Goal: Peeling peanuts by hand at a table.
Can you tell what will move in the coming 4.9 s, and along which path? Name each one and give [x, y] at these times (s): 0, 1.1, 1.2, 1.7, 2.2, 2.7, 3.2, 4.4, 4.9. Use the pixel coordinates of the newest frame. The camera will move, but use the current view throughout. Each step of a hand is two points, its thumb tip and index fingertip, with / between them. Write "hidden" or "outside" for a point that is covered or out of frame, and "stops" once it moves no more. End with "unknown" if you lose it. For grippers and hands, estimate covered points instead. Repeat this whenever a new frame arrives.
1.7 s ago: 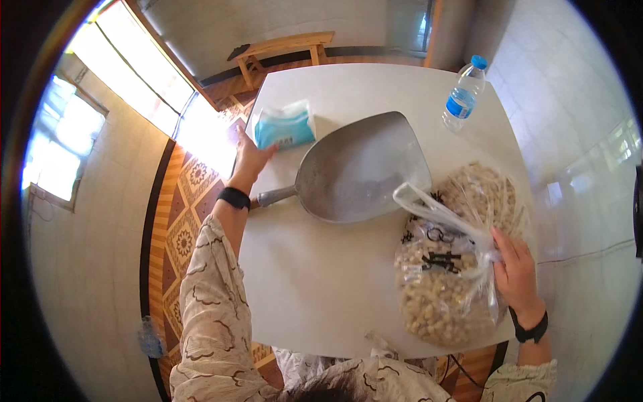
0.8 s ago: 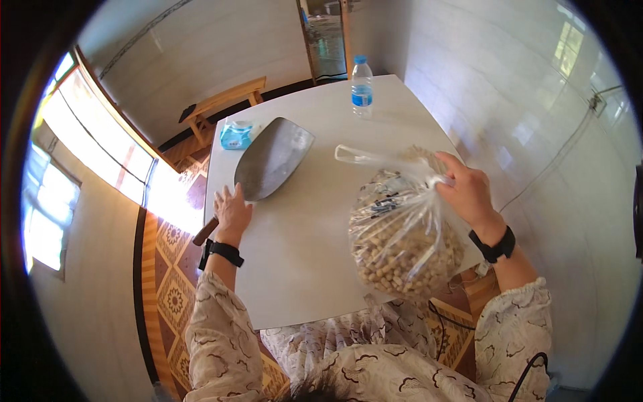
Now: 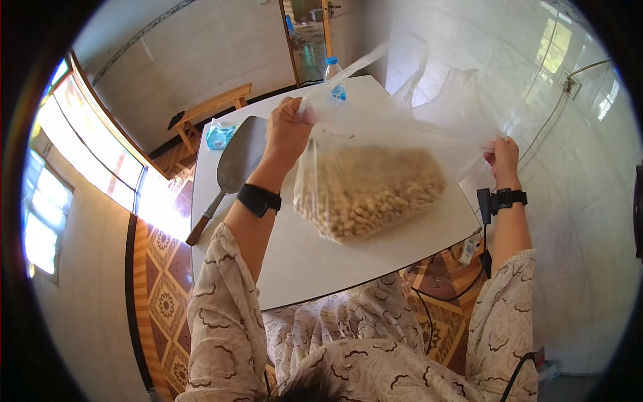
clear plastic bag of peanuts: [370, 181] [369, 184] [369, 188] [356, 176] [369, 166] [374, 159] stops
metal scoop with wooden handle: [241, 156] [241, 156] [241, 156] [241, 156] [241, 156] [241, 156] [250, 162] [247, 167] [247, 167]
left hand: [316, 121]/[314, 113] [320, 219]/[335, 210] [312, 223]/[323, 218] [344, 202]/[300, 182] [329, 197]/[295, 150] [285, 164]/[270, 142] [252, 205]/[251, 195] [311, 147]/[324, 151] [281, 187]/[276, 174]
right hand: [495, 138]/[494, 132] [391, 231]/[387, 209] [412, 205]/[414, 183] [383, 167]/[382, 137] [419, 128]/[425, 133] [382, 165]/[382, 142] [359, 178]/[367, 143] [328, 189]/[323, 171] [332, 173]/[329, 166]

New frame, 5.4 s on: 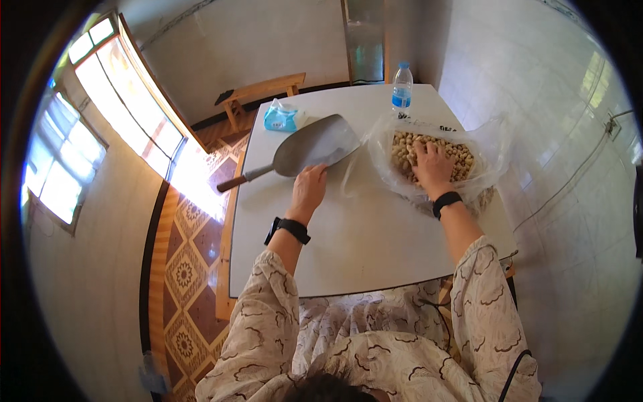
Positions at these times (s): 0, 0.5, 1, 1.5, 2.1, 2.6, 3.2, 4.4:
metal scoop with wooden handle: [313, 147] [313, 146] [313, 146] [313, 146] [313, 146] [321, 160] [314, 173] [314, 173]
handful of peanuts: hidden hidden [432, 144] [364, 214] [369, 223] [372, 217] stops
peanut in shell: hidden hidden hidden hidden hidden [404, 242] [359, 237] [352, 247]
left hand: [324, 172]/[323, 165] [337, 265]/[327, 247] [387, 334]/[388, 327] [265, 303]/[266, 299] [307, 186]/[300, 168] [313, 195]/[312, 189] [334, 239]/[333, 230] [357, 254]/[356, 242]
right hand: [415, 166]/[419, 144] [420, 162]/[429, 144] [430, 141]/[438, 132] [364, 213]/[366, 202] [374, 214]/[382, 192] [401, 249]/[403, 238] [363, 241]/[365, 232] [360, 248]/[362, 229]

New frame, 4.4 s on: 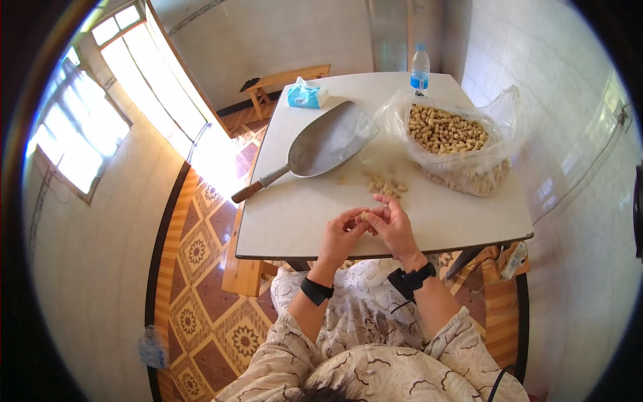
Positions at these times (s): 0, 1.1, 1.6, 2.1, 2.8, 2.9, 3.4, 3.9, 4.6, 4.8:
peanut in shell: [364, 215] [395, 203] [381, 201] [370, 183] [327, 175] [323, 184] [316, 181] [333, 190] [346, 198] [347, 199]
peanut in shell: [341, 181] [341, 181] [341, 181] [341, 181] [342, 180] [343, 180] [342, 185] [361, 209] stops
left hand: [368, 223]/[368, 211] [395, 210]/[396, 211] [380, 204]/[389, 209] [361, 186]/[373, 184] [321, 165]/[331, 174] [315, 166]/[330, 179] [307, 171]/[327, 175] [328, 180]/[336, 188] [342, 190]/[349, 199] [349, 198]/[347, 200]
right hand: [371, 213]/[375, 198] [402, 199]/[394, 190] [388, 202]/[380, 190] [379, 174]/[372, 173] [369, 193]/[369, 185] [352, 189]/[352, 185] [351, 191]/[347, 182] [367, 211]/[367, 206] stops

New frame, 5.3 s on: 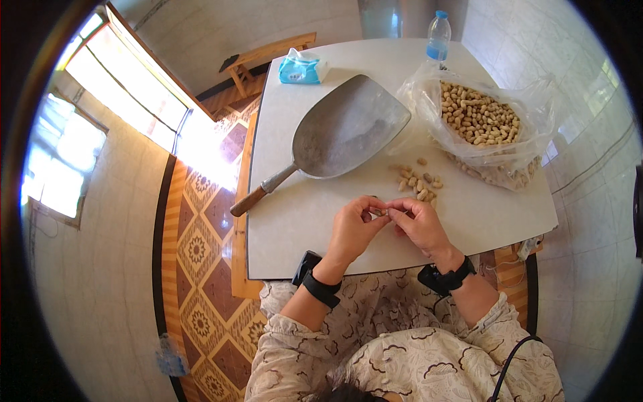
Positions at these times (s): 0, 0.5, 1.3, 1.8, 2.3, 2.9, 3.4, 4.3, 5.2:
peanut in shell: hidden hidden [384, 203] [422, 277] [422, 297] [394, 291] [393, 277] [408, 250] [385, 234]
left hand: [389, 218]/[383, 207] [385, 224]/[385, 212] [370, 205]/[367, 194] [415, 284]/[416, 264] [423, 297]/[428, 290] [395, 289]/[404, 275] [399, 279]/[401, 269] [412, 251]/[421, 241] [383, 233]/[396, 238]
right hand: [391, 211]/[386, 209] [388, 217]/[389, 205] [390, 202]/[389, 191] [433, 265]/[426, 249] [430, 287]/[422, 269] [406, 285]/[393, 268] [402, 276]/[388, 260] [422, 247]/[408, 220] [393, 228]/[381, 220]

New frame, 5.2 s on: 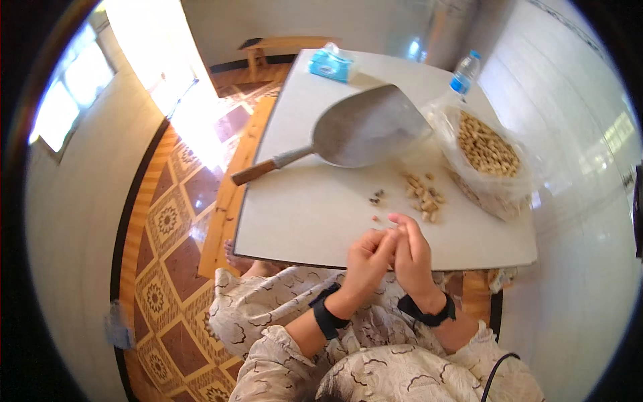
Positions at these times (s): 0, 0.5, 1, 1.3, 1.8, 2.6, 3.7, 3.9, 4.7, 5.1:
peanut in shell: [396, 230] [407, 229] [397, 227] [401, 225] [390, 234] [392, 221] [379, 216] [390, 210] [389, 207] [387, 211]
left hand: [390, 231]/[399, 240] [402, 232]/[410, 237] [393, 232]/[404, 240] [392, 227]/[405, 234] [390, 231]/[402, 232] [386, 222]/[393, 227] [379, 215]/[383, 226] [387, 211]/[392, 221] [382, 211]/[392, 213] [379, 214]/[384, 221]
right hand: [402, 227]/[390, 219] [416, 224]/[400, 217] [406, 222]/[391, 217] [411, 219]/[396, 214] [396, 240]/[391, 216] [400, 224]/[399, 204] [391, 222]/[383, 205] [401, 215]/[394, 202] [395, 217]/[395, 196] [392, 214]/[393, 194]

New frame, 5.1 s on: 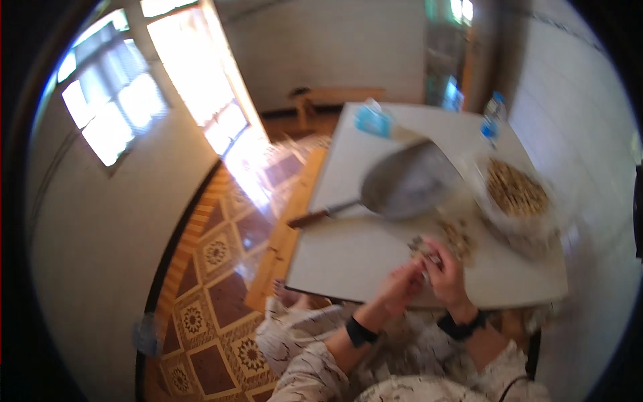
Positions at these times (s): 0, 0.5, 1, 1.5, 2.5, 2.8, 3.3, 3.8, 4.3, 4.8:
peanut in shell: [422, 258] [424, 255] [407, 273] hidden hidden hidden hidden hidden hidden hidden
peanut in shell: hidden hidden hidden [457, 252] [430, 263] [428, 259] [418, 260] [415, 262] [415, 257] [413, 256]
left hand: [415, 261]/[419, 267] [420, 262]/[424, 266] [408, 262]/[418, 262] [425, 274]/[431, 271] [423, 269]/[431, 267] [418, 264]/[427, 262] [412, 265]/[422, 265] [412, 265]/[424, 266] [410, 261]/[418, 262] [407, 259]/[413, 259]
right hand: [426, 260]/[427, 243] [425, 256]/[424, 245] [442, 255]/[445, 238] [459, 264]/[460, 250] [438, 270]/[439, 255] [433, 265]/[441, 245] [426, 265]/[434, 246] [419, 273]/[425, 253] [419, 263]/[422, 255] [420, 264]/[421, 248]

